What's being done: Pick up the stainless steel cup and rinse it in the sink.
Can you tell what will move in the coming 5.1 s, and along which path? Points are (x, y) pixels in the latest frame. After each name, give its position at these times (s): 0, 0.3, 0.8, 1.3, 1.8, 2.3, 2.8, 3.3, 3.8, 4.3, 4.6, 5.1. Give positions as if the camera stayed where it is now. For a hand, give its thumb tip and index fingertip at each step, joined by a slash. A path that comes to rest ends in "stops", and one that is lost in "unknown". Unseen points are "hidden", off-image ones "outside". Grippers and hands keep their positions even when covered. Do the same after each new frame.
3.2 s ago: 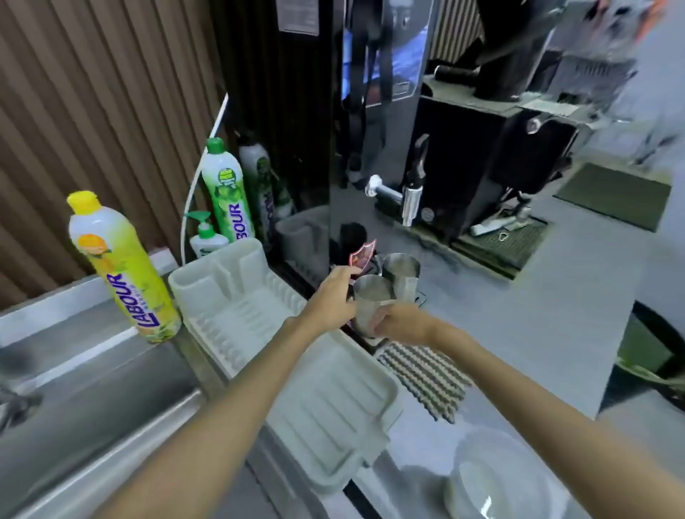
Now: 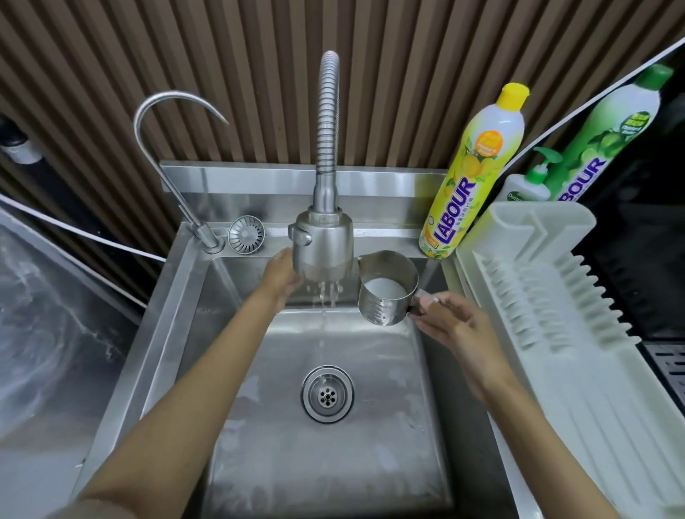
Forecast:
stainless steel cup with handle: (386, 288) (330, 301) (330, 288) (331, 328) (318, 290) (332, 298) (333, 325) (323, 297) (325, 291) (324, 326) (327, 287) (336, 320)
left hand: (314, 258)/(324, 253) (338, 329)/(327, 276) (353, 319)/(317, 265) (357, 324)/(318, 291) (339, 314)/(294, 239) (364, 322)/(325, 270) (365, 319)/(318, 286) (343, 319)/(298, 252) (356, 315)/(311, 253) (352, 318)/(312, 288) (361, 310)/(308, 246) (353, 314)/(328, 293)
right hand: (422, 301)/(417, 308) (368, 307)/(367, 315) (367, 293)/(372, 301) (365, 291)/(376, 308) (343, 302)/(349, 312) (367, 295)/(374, 305) (366, 295)/(377, 313) (349, 308)/(359, 322) (362, 294)/(372, 307) (359, 292)/(369, 311) (361, 288)/(375, 303) (363, 285)/(383, 306)

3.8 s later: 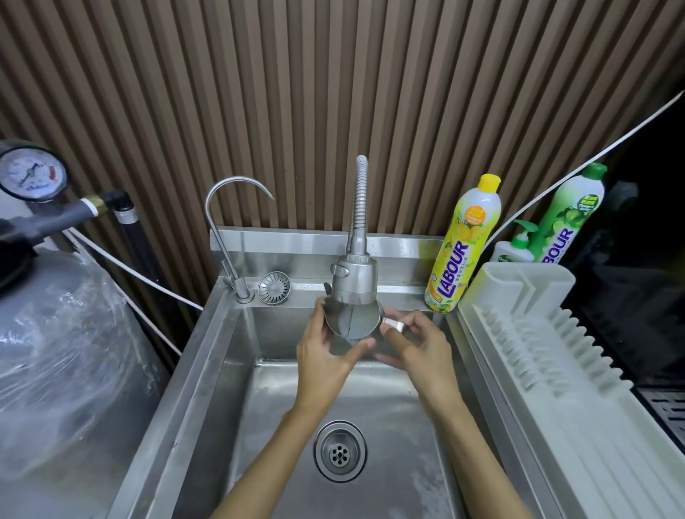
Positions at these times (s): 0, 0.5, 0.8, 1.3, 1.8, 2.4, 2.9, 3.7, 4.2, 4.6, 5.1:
stainless steel cup with handle: (352, 322) (351, 352) (355, 317) (362, 344) (344, 324) (348, 312) (361, 344) (359, 347) (349, 316) (364, 346) (344, 320)
left hand: (377, 342)/(341, 292) (376, 340)/(339, 323) (381, 337)/(341, 283) (376, 340)/(355, 324) (377, 337)/(324, 279) (370, 336)/(341, 281) (379, 334)/(355, 315) (380, 333)/(352, 317) (372, 337)/(333, 275) (378, 331)/(357, 323) (379, 334)/(325, 273)
right hand: (382, 325)/(391, 334) (379, 324)/(388, 340) (381, 320)/(393, 330) (383, 315)/(400, 331) (370, 327)/(377, 338) (373, 319)/(387, 327) (382, 315)/(398, 333) (384, 319)/(399, 334) (371, 333)/(376, 340) (381, 315)/(397, 329) (368, 332)/(368, 340)

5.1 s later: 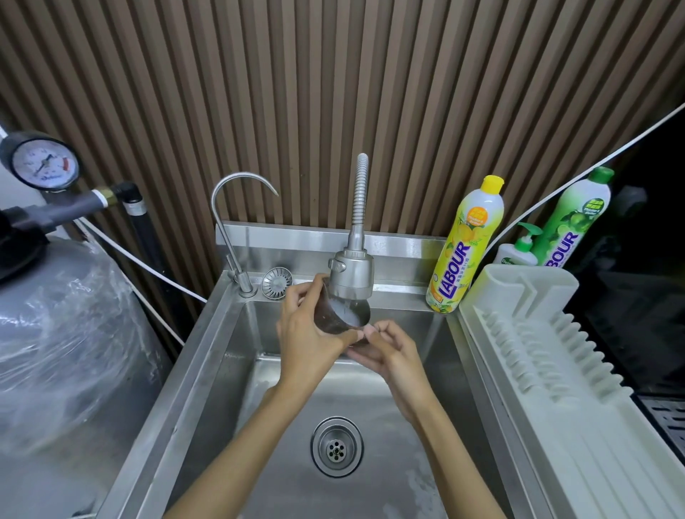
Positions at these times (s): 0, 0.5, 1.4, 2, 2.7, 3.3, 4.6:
stainless steel cup with handle: (340, 315) (352, 313) (345, 308) (359, 332) (340, 336) (357, 332) (345, 339)
left hand: (374, 329)/(324, 268) (383, 335)/(348, 295) (376, 330)/(341, 282) (375, 336)/(355, 312) (367, 327)/(335, 306) (342, 370)/(338, 366) (372, 334)/(334, 299)
right hand: (364, 327)/(364, 335) (382, 313)/(384, 317) (373, 312)/(383, 320) (375, 311)/(390, 325) (366, 316)/(380, 330) (363, 339)/(353, 328) (377, 318)/(383, 329)

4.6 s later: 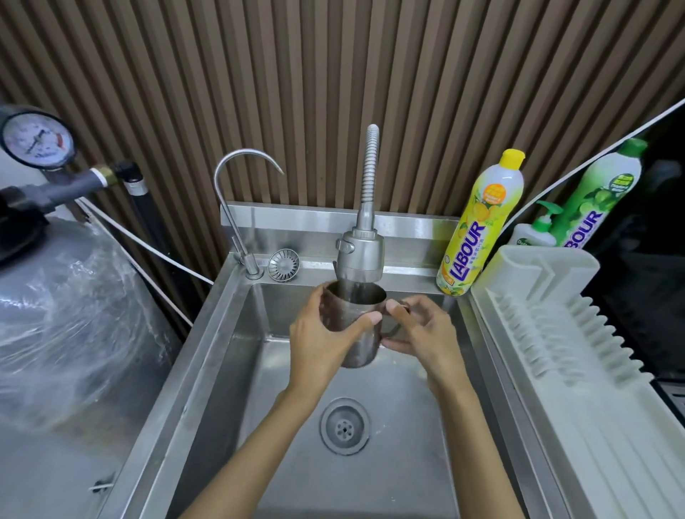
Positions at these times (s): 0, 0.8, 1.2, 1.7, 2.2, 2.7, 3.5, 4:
stainless steel cup with handle: (354, 322) (357, 331) (351, 286) (361, 319) (345, 298) (357, 295) (360, 294) (356, 333)
left hand: (382, 317)/(343, 281) (385, 310)/(343, 292) (358, 316)/(336, 264) (380, 309)/(352, 283) (375, 314)/(343, 257) (379, 322)/(351, 276) (382, 325)/(355, 282) (387, 316)/(348, 300)
right hand: (388, 301)/(394, 312) (389, 303)/(396, 317) (386, 283)/(397, 293) (394, 288)/(403, 306) (376, 299)/(373, 307) (391, 290)/(395, 298) (394, 288)/(398, 294) (389, 305)/(387, 316)

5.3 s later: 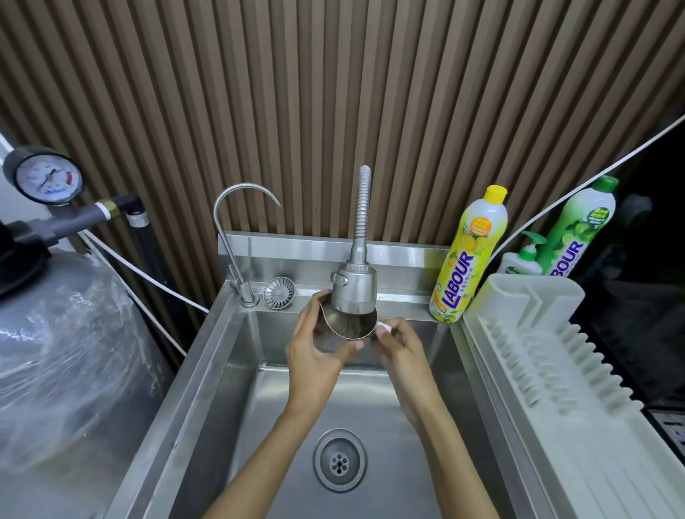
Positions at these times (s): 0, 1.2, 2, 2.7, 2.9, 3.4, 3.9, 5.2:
stainless steel cup with handle: (347, 323) (355, 360) (345, 360) (335, 349) (363, 351) (335, 319) (353, 323) (331, 319)
left hand: (374, 346)/(343, 291) (377, 343)/(349, 335) (369, 351)/(341, 326) (368, 346)/(330, 305) (379, 362)/(356, 335) (363, 339)/(327, 279) (371, 355)/(356, 308) (360, 337)/(318, 285)
right hand: (373, 326)/(370, 329) (383, 326)/(389, 343) (377, 332)/(380, 348) (370, 328)/(369, 344) (384, 322)/(394, 331) (367, 325)/(366, 337) (382, 321)/(386, 323) (362, 327)/(364, 337)

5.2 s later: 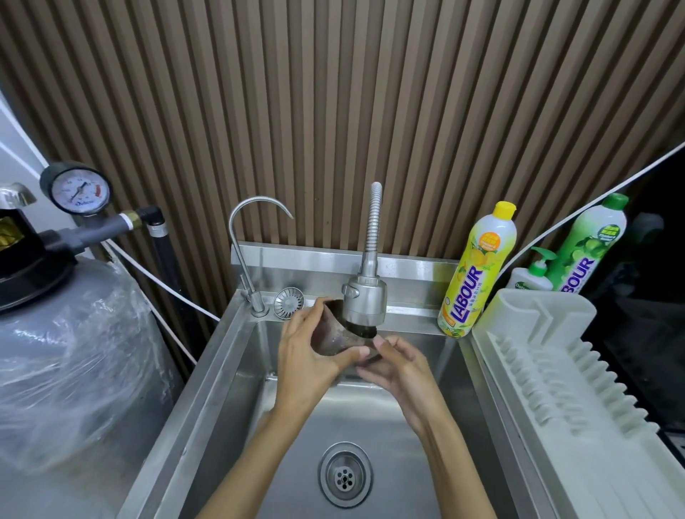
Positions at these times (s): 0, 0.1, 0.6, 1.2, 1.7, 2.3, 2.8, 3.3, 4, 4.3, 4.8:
stainless steel cup with handle: (341, 331) (343, 356) (360, 324) (360, 342) (346, 352) (365, 341) (355, 341) (364, 350) (366, 331) (349, 344) (368, 332)
left hand: (370, 349)/(329, 296) (378, 349)/(336, 311) (381, 352)/(352, 298) (383, 364)/(363, 335) (383, 342)/(333, 308) (345, 373)/(353, 368) (349, 384)/(351, 370) (381, 376)/(353, 320) (385, 359)/(353, 309) (380, 358)/(341, 305) (389, 361)/(363, 315)
right hand: (371, 339)/(373, 349) (375, 338)/(375, 351) (388, 330)/(398, 338) (391, 328)/(395, 335) (379, 336)/(379, 346) (361, 343)/(351, 331) (366, 332)/(366, 333) (392, 355)/(404, 367) (396, 330)/(397, 329) (378, 344)/(377, 354) (400, 327)/(409, 334)

